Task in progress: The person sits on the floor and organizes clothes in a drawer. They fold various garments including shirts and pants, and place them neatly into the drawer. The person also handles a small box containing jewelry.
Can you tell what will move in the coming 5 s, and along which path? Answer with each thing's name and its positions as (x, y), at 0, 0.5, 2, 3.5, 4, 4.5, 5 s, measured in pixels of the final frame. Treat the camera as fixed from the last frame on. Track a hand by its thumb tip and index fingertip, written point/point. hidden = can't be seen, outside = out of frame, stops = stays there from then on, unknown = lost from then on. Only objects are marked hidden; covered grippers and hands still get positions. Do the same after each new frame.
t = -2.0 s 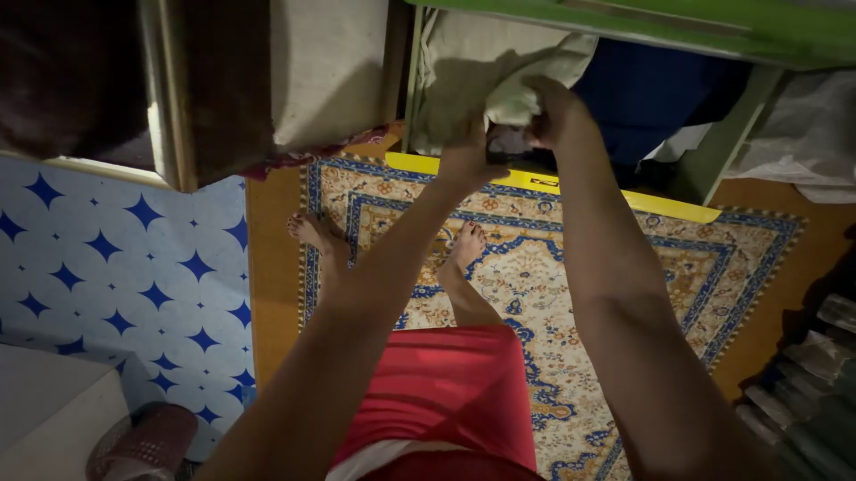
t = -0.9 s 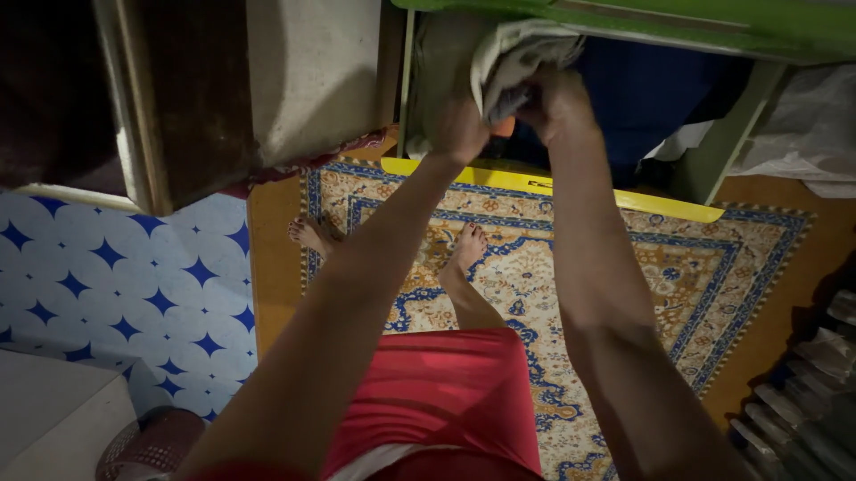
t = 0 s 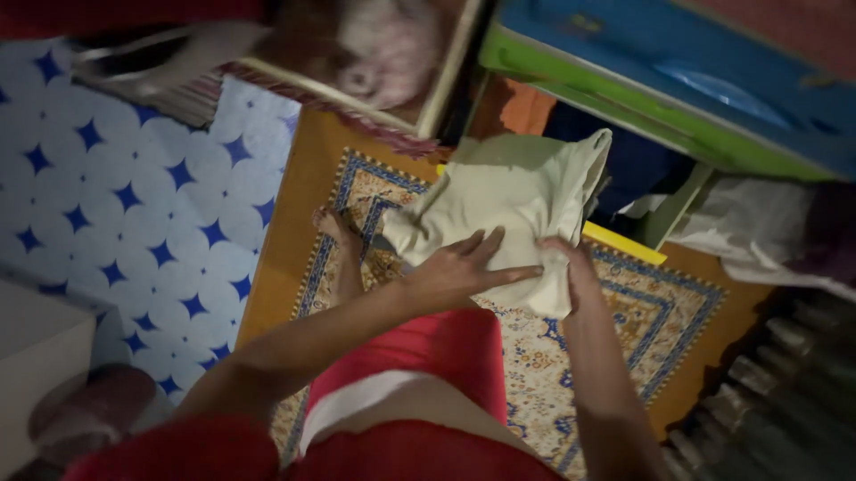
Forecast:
folded cream garment bundle: (506, 214) (320, 258) outside hidden hidden hidden hidden
folded navy blue garment: (629, 163) (629, 163) (629, 163) (629, 163) (657, 154) (646, 148) (643, 156)
left hand: (483, 289)/(532, 259) (275, 277)/(302, 266) outside (532, 165)/(531, 151) (618, 145)/(620, 136) (665, 114)/(622, 115) (668, 103)/(645, 118)
right hand: (542, 242)/(539, 230) (310, 274)/(311, 257) outside (581, 145)/(591, 151) (676, 157)/(718, 172) (719, 120)/(726, 130) (732, 130)/(720, 132)

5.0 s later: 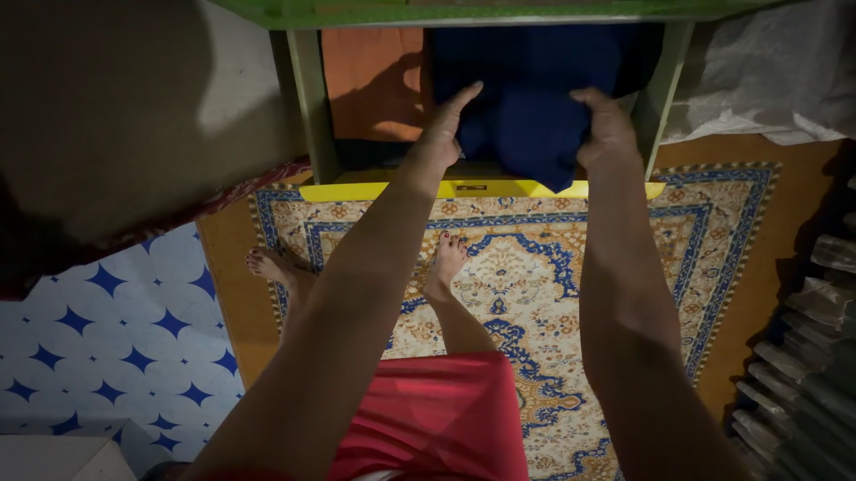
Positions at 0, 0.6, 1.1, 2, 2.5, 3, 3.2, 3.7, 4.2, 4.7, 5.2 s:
folded navy blue garment: (528, 104) (500, 153) (424, 278) outside outside outside stops
left hand: (479, 82)/(481, 89) (441, 156)/(454, 146) (296, 331)/(341, 286) outside outside outside outside/(74, 461) (363, 255)/(364, 222) (427, 99)/(420, 104) (444, 64)/(425, 72) (455, 65)/(434, 73)
right hand: (572, 91)/(569, 86) (526, 222)/(536, 178) (357, 407)/(357, 350) unknown

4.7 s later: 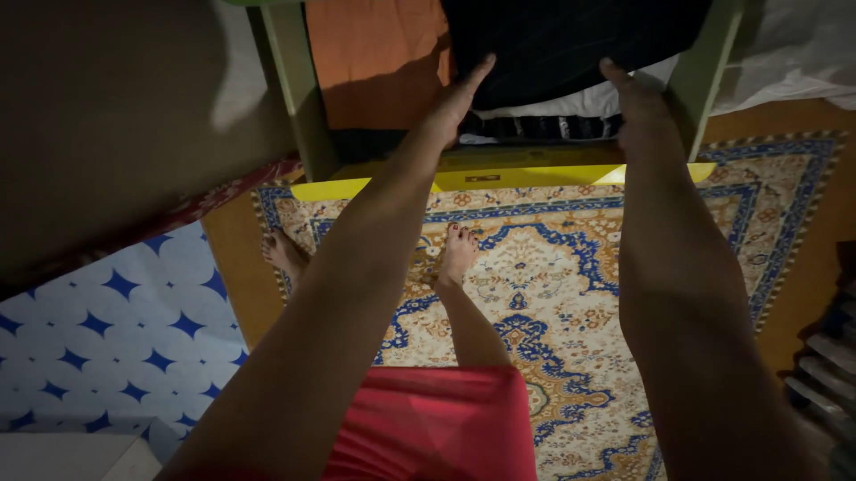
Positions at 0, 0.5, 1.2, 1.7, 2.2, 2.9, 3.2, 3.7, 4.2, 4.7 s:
folded black and white garment bundle: (562, 56) (570, 52) (571, 47) (579, 54) (566, 51) (451, 182) (401, 357) outside outside outside
left hand: (490, 64)/(462, 74) (501, 65)/(471, 74) (489, 61)/(465, 72) (494, 70)/(483, 65) (441, 62)/(474, 74) (436, 235)/(413, 182) outside/(331, 382) outside outside outside
right hand: (602, 62)/(641, 81) (620, 62)/(649, 82) (629, 67)/(637, 77) (530, 106)/(522, 33) (567, 88)/(562, 40) (513, 251)/(533, 206) (474, 352)/(433, 315) outside outside outside

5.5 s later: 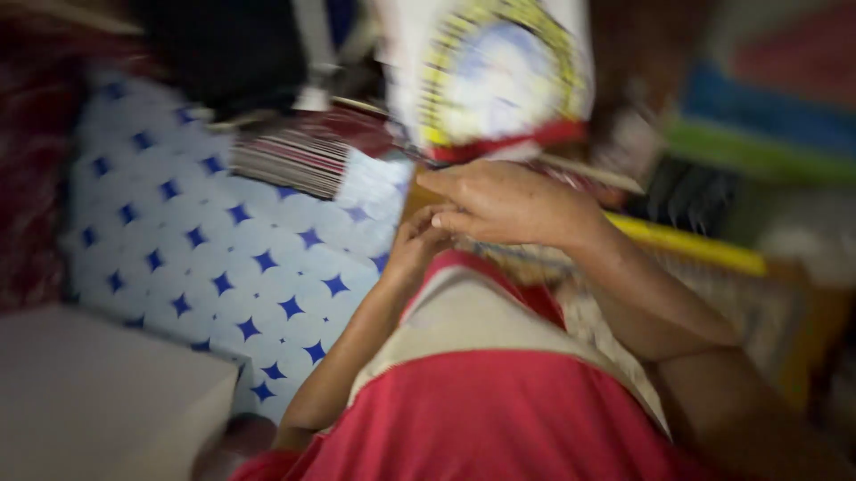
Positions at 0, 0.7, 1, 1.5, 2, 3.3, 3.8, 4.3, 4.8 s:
black striped folded garment: (685, 196) (685, 196) (685, 196) (718, 238) (736, 221) (468, 311) (284, 82) (291, 12) (347, 12)
left hand: (446, 226)/(454, 211) (679, 272)/(675, 263) (708, 239)/(701, 232) (713, 233)/(701, 229) (765, 170)/(742, 189) (466, 377)/(451, 352) (175, 177)/(133, 132) (307, 73)/(257, 14) (507, 259)/(502, 237)
right hand: (445, 218)/(440, 193) (754, 280)/(757, 279) (784, 264)/(802, 275) (805, 250)/(812, 263) outside (522, 341)/(492, 319) (336, 93)/(313, 53) (330, 47)/outside (508, 236)/(492, 208)

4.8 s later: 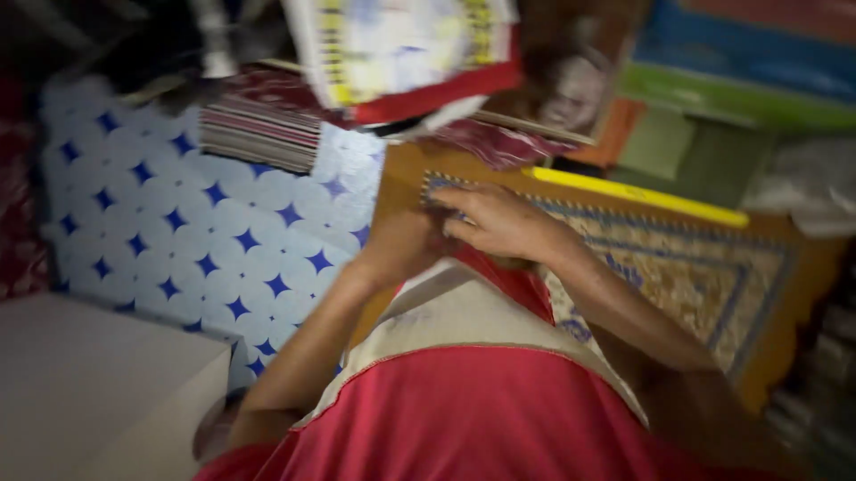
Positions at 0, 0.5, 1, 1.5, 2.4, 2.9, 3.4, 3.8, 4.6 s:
folded orange and gray garment bundle: (611, 134) (611, 134) (634, 128) (644, 115) (543, 266) (395, 261) outside outside hidden
left hand: (454, 247)/(450, 223) (611, 246)/(603, 228) (689, 197)/(671, 177) (664, 188)/(649, 185) (507, 285)/(515, 280) (373, 322)/(361, 303) outside outside (496, 214)/(495, 176)
right hand: (453, 224)/(435, 193) (637, 204)/(636, 204) (659, 149)/(653, 157) (680, 117)/(668, 117) (582, 287)/(572, 259) (433, 291)/(407, 252) outside outside (522, 150)/(529, 125)

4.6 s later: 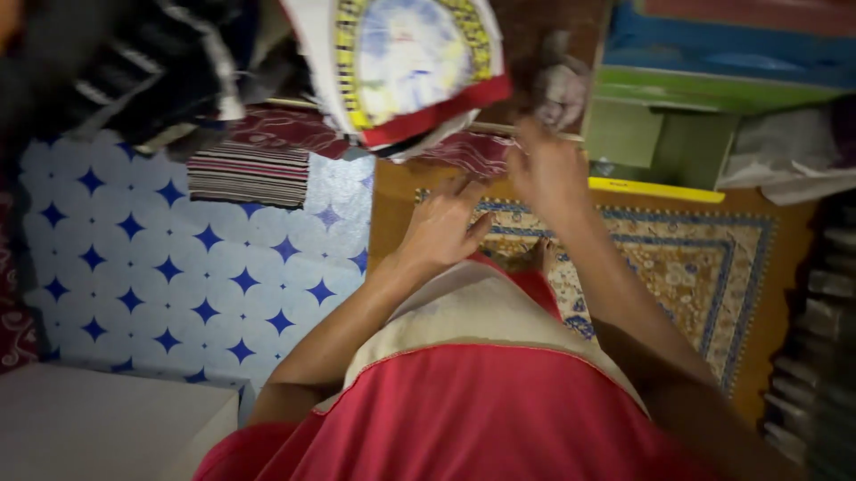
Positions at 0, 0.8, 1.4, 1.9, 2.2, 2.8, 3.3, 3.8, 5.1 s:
crumpled pinkish rag: (562, 91) (756, 194) (763, 126) (745, 185) stops
small gold jewelry box: hidden (623, 158) (623, 158) (655, 168) (663, 151) (674, 130) (681, 137) (671, 132) (657, 131)
gold jewelry box lid: hidden (624, 155) (624, 155) (656, 166) (662, 151) (699, 137) (734, 124) (754, 131) (697, 162)
left hand: (487, 216)/(484, 178) (642, 249)/(631, 233) (648, 168)/(642, 155) (646, 173)/(641, 165) (673, 171)/(659, 136) (687, 164)/(685, 126) (685, 175)/(692, 130) (680, 171)/(682, 133) (671, 167)/(670, 132)
right hand: (510, 149)/(515, 124) (739, 168)/(739, 182) (742, 115)/(750, 112) (658, 164)/(671, 139) (680, 163)/(674, 139) (702, 156)/(709, 132) (758, 131)/(724, 121) (773, 139)/(744, 123) (685, 177)/(675, 167)

